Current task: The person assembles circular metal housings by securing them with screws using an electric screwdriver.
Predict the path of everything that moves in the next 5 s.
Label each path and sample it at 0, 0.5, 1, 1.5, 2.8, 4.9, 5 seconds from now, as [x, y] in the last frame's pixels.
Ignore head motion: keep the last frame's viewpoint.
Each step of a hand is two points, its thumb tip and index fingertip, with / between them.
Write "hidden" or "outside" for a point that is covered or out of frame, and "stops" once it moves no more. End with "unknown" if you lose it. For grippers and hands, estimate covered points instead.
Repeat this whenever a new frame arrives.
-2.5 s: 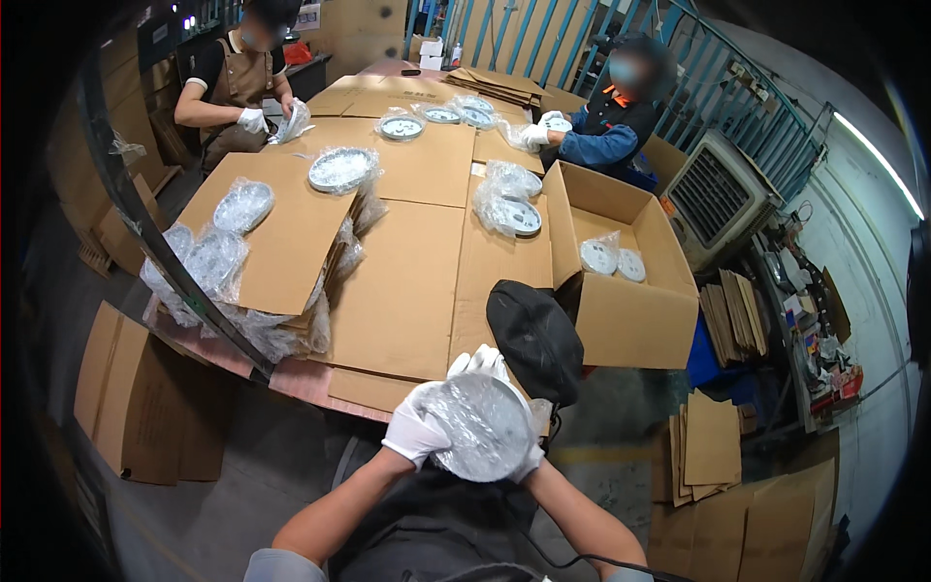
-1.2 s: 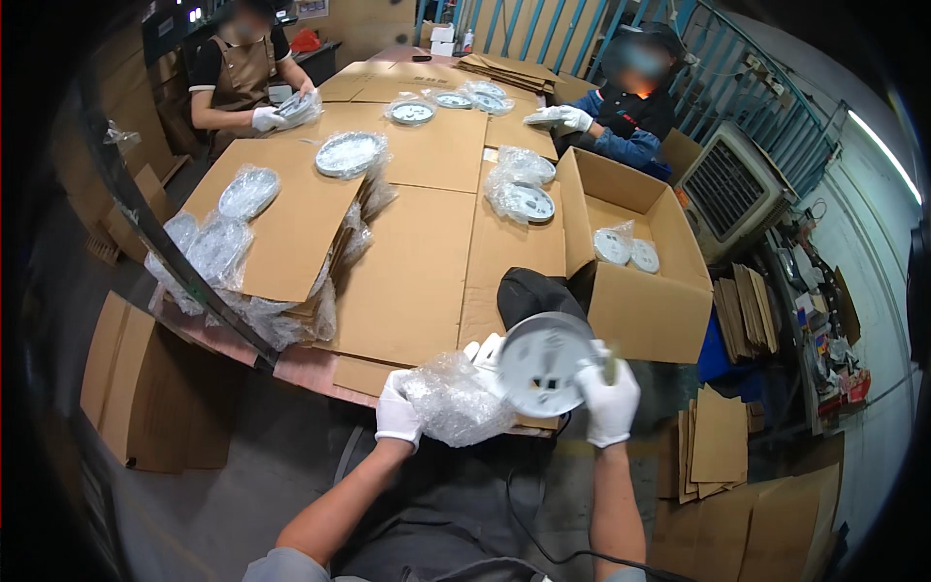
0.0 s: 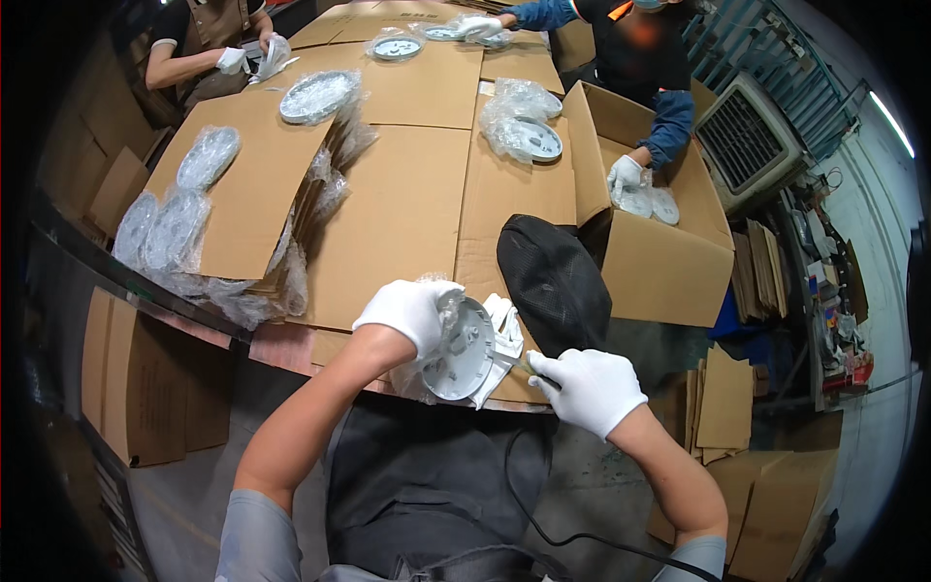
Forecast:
clear bubble wrap bag: [422, 349] [430, 313] [423, 311] [438, 307] [427, 299] [464, 281] [463, 282]
metal hand tool with yellowish handle: [532, 370] [515, 373] [520, 381] [511, 384] [500, 390] [510, 378] [510, 379]
left hand: [447, 313]/[454, 293] [442, 319]/[438, 292] [416, 338]/[425, 299] [436, 334]/[451, 298] [416, 321]/[428, 292] [446, 300]/[459, 289] [446, 299]/[459, 288]
right hand: [540, 379]/[541, 364] [532, 388]/[533, 373] [539, 398]/[538, 376] [528, 393]/[529, 381] [520, 410]/[516, 392] [529, 389]/[527, 378] [529, 388]/[528, 378]

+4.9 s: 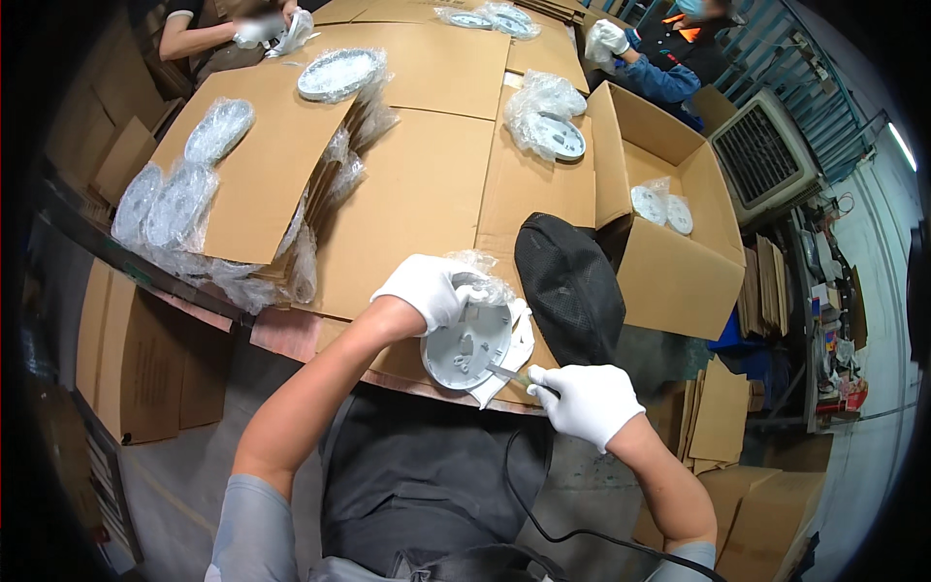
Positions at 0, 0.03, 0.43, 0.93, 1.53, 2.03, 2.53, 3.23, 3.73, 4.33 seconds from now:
clear bubble wrap bag: [479, 278] [478, 279] [459, 271] [435, 295] [468, 282] [451, 279] [424, 297] [427, 299] [414, 327] [460, 285]
metal hand tool with yellowish handle: [519, 380] [519, 380] [511, 390] [509, 395] [519, 377] [511, 388] [517, 389] [503, 399] [495, 401] [516, 388]
left hand: [460, 296]/[473, 285] [460, 295]/[473, 284] [436, 290]/[440, 283] [420, 326]/[428, 297] [453, 299]/[473, 288] [427, 293]/[436, 288] [407, 329]/[420, 305] [412, 322]/[422, 305] [420, 371]/[407, 351] [446, 306]/[458, 290]
right hand: [538, 392]/[536, 380] [538, 391]/[537, 380] [521, 409]/[525, 391] [524, 415]/[529, 395] [539, 387]/[540, 381] [523, 405]/[525, 389] [539, 403]/[539, 383] [522, 419]/[520, 399] [510, 423]/[514, 405] [542, 401]/[541, 387]

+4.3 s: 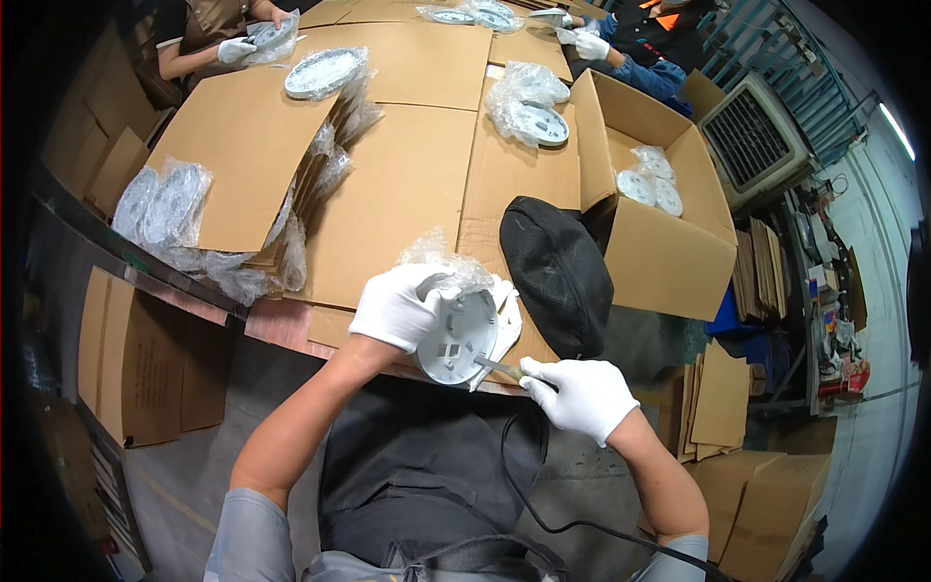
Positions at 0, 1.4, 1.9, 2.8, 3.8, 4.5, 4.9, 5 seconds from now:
round metal housing: [457, 336] [448, 329] [447, 330] [437, 341] [440, 306] [517, 164] [521, 148] [539, 149]
clear bubble wrap bag: [447, 268] [436, 271] [415, 280] [436, 308] [443, 270] [497, 144] [497, 121] [509, 125]
metal hand tool with yellowish handle: [506, 370] [500, 375] [494, 383] [506, 367] [538, 371] [548, 391] [543, 387] [557, 391]
left hand: [433, 289]/[445, 273] [422, 297]/[437, 283] [395, 303]/[395, 293] [398, 302]/[408, 280] [415, 267]/[424, 236] [493, 140]/[491, 136] [495, 117]/[484, 108] [509, 123]/[496, 112]
right hand: [532, 381]/[531, 368] [518, 384]/[523, 379] [507, 401]/[511, 384] [524, 387]/[524, 366] [549, 387]/[551, 370] [562, 410]/[556, 397] [550, 411]/[551, 393] [563, 413]/[565, 393]

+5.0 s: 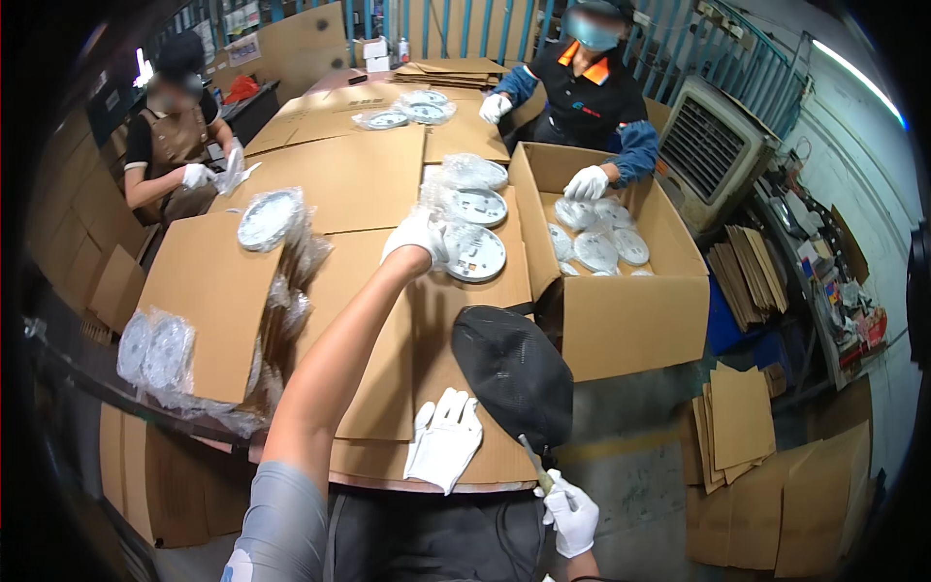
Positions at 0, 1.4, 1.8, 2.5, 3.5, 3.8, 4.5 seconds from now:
round metal housing: [473, 253] [470, 214] stops
round metal housing: [269, 218] [415, 450] [439, 489] [466, 481] [420, 457] [440, 475] [438, 455]
clear bubble wrap bag: [444, 233] [440, 212] stops
clear bubble wrap bag: [274, 217] [411, 440] [436, 486] [458, 498] [423, 472] [418, 476] [389, 453]
metal hand tool with yellowish handle: [541, 474] [488, 408] [515, 433] hidden [507, 468] [502, 445] [514, 436]
left hand: [445, 229]/[434, 218] [415, 496]/[421, 483] [403, 458]/[402, 429] [414, 467]/[421, 440] [391, 460]/[395, 444] [392, 452]/[400, 440] [371, 441]/[383, 438]
right hand: [549, 494]/[550, 475] [471, 432]/[468, 421] [479, 459]/[483, 448] [474, 458]/[460, 456] [479, 477]/[479, 469] [483, 459]/[485, 446] [484, 451]/[491, 439]

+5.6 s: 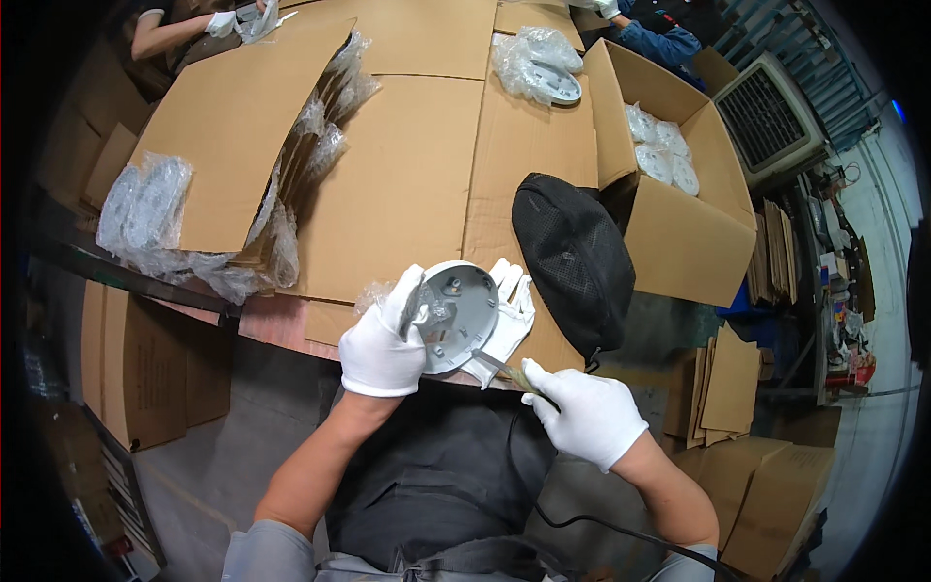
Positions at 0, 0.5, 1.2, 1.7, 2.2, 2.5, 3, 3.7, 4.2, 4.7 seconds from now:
clear bubble wrap bag: [404, 304] [410, 314] [414, 301] [416, 300] [417, 299] [418, 294] [437, 275] [440, 279] stops
metal hand tool with yellowish handle: [509, 372] [494, 365] [509, 366] [494, 365] [492, 376] [508, 381] [523, 359] [514, 362] [519, 360] [511, 366]
left hand: [399, 322]/[414, 268] [406, 331]/[430, 275] [406, 307]/[419, 259] [410, 312]/[423, 262] [404, 318]/[391, 274] [405, 311]/[406, 267] [439, 302]/[462, 275] [424, 279]/[446, 260] [443, 286]/[467, 265] [435, 273]/[453, 256]
right hand: [535, 401]/[531, 368] [530, 398]/[519, 369] [529, 390]/[525, 365] [518, 387]/[521, 381] [503, 399]/[503, 376] [515, 403]/[519, 375] [545, 378]/[541, 359] [530, 382]/[527, 359] [536, 373]/[538, 363] [529, 385]/[528, 367]

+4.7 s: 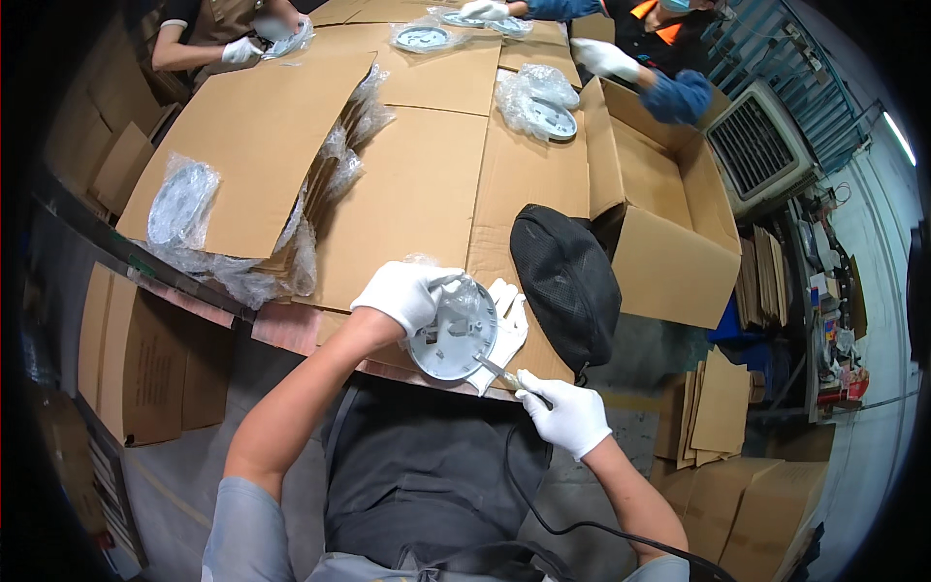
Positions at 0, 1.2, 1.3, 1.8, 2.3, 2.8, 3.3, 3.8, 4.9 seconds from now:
clear bubble wrap bag: [448, 294] [404, 333] [406, 320] [441, 292] [436, 296] [439, 292] [438, 290] [409, 294] [414, 278]
left hand: [438, 289]/[455, 274] [407, 344]/[393, 331] [419, 328]/[403, 292] [448, 311]/[465, 294] [442, 305]/[452, 290] [439, 302]/[454, 286] [443, 302]/[454, 287] [398, 309]/[407, 292] [438, 309]/[457, 294]
right hand: [523, 395]/[522, 379] [500, 402]/[508, 382] [505, 404]/[512, 384] [541, 388]/[548, 377] [531, 392]/[539, 383] [537, 390]/[545, 370] [529, 382]/[542, 381] [512, 400]/[520, 382] [538, 383]/[546, 372]

